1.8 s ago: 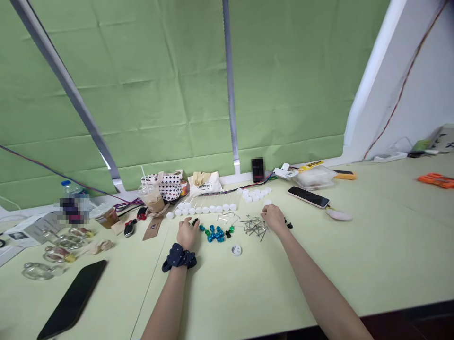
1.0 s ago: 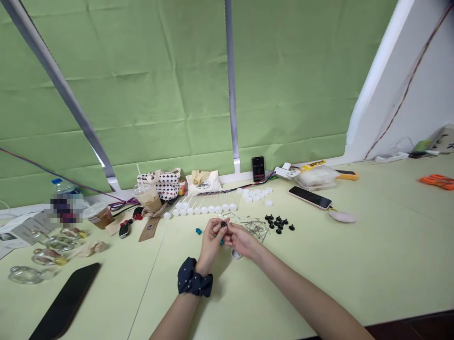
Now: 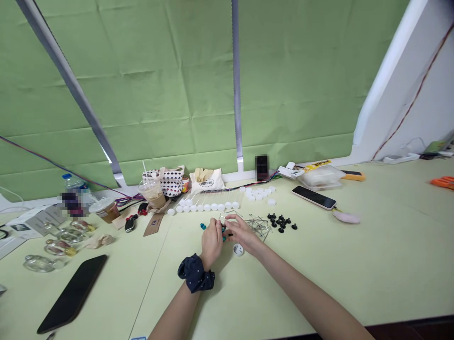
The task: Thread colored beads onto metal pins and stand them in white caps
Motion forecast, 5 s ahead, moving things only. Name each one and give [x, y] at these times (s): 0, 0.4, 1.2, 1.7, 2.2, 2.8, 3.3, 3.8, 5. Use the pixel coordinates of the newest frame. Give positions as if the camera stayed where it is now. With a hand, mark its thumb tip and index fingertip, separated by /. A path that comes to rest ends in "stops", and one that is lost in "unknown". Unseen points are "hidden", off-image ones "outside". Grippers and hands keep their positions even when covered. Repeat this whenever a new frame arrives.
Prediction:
left hand: [220, 223]/[222, 229] [221, 223]/[222, 228] [220, 222]/[221, 227] [220, 222]/[221, 227] [219, 222]/[221, 227] [219, 222]/[221, 227] [218, 222]/[221, 229] [219, 224]/[217, 237] [221, 225]/[216, 236]
right hand: [226, 223]/[226, 222] [228, 219]/[225, 224] [224, 225]/[225, 223] [226, 221]/[224, 224] [225, 224]/[224, 227] [225, 222]/[224, 225] [223, 228]/[224, 226] [222, 233]/[221, 231] [228, 233]/[223, 241]

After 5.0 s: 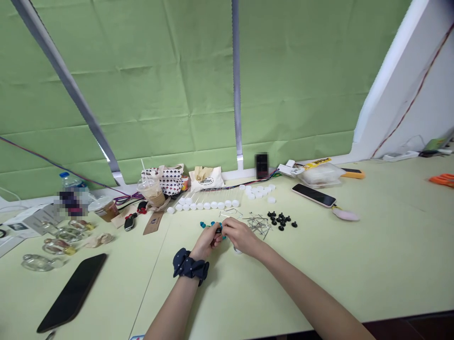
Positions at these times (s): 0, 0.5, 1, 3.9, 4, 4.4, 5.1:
black bead: [219, 230] [204, 222] [195, 223] hidden hidden hidden hidden
left hand: [221, 223]/[217, 235] [205, 218]/[202, 229] [198, 220]/[196, 224] [223, 225]/[228, 225] [223, 226]/[229, 225] [224, 231]/[228, 225] [213, 242]/[211, 229]
right hand: [229, 232]/[224, 239] [242, 215]/[236, 214] [263, 207]/[260, 207] unknown

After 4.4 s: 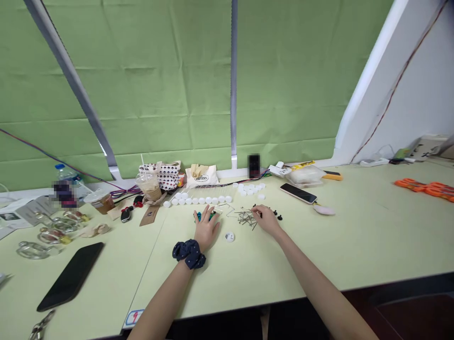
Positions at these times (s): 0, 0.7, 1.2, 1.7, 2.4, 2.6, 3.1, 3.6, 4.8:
shiny blue bead: hidden hidden hidden hidden [203, 228] [205, 228] [213, 223] [218, 230] [219, 223]
thin metal pin: hidden hidden hidden hidden [233, 216] [225, 220] [219, 219] [221, 226] [216, 217]
left hand: [217, 223]/[221, 217] [206, 232]/[205, 221] [204, 231]/[203, 221] [206, 229]/[205, 227] [211, 229]/[208, 226] [213, 229]/[211, 224] [218, 225]/[219, 221] [223, 233]/[224, 229] [216, 219]/[220, 218]
right hand: [254, 213]/[250, 212] [243, 222]/[243, 222] [243, 220]/[241, 220] [242, 215]/[240, 215] [238, 221]/[234, 220] [226, 221]/[224, 221] [221, 219]/[218, 221] [224, 226]/[221, 227] [247, 214]/[241, 215]

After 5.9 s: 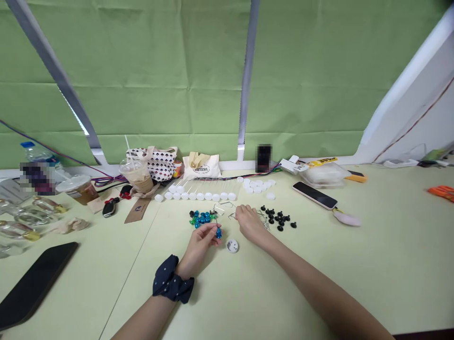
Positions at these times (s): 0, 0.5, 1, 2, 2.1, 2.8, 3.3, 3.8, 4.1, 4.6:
shiny blue bead: [219, 233] [220, 236] [222, 240] stops
thin metal pin: [233, 215] [237, 239] [237, 242] [235, 244] [235, 244] hidden hidden hidden hidden hidden
left hand: [218, 227]/[222, 226] [230, 246]/[222, 232] [229, 247]/[224, 239] [230, 253]/[226, 241] [230, 253]/[226, 241] [229, 253]/[226, 241] [229, 253]/[226, 241] [230, 252]/[226, 241] [229, 253]/[226, 242] [229, 246]/[225, 240]
right hand: [243, 218]/[238, 219] [242, 238]/[239, 245] [241, 241]/[244, 253] [240, 245]/[238, 253] [240, 244]/[239, 253] [242, 245]/[239, 253] [245, 246]/[239, 253] [250, 247]/[238, 251] stops

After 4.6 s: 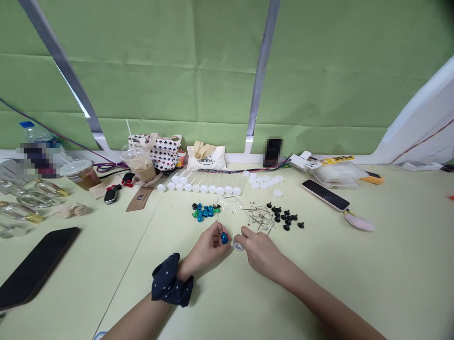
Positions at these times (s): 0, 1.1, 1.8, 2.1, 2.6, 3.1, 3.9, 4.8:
thin metal pin: [221, 227] [226, 218] [227, 222] stops
left hand: [232, 244]/[228, 237] [228, 235]/[233, 229] [227, 235]/[233, 231] [228, 235]/[232, 232] [229, 236]/[232, 232] stops
right hand: [256, 247]/[240, 247] [244, 232]/[233, 230] [241, 234]/[230, 231] [241, 235]/[229, 231] [240, 238]/[231, 234] [240, 236]/[236, 241] [240, 231]/[238, 232] [243, 226]/[245, 228]

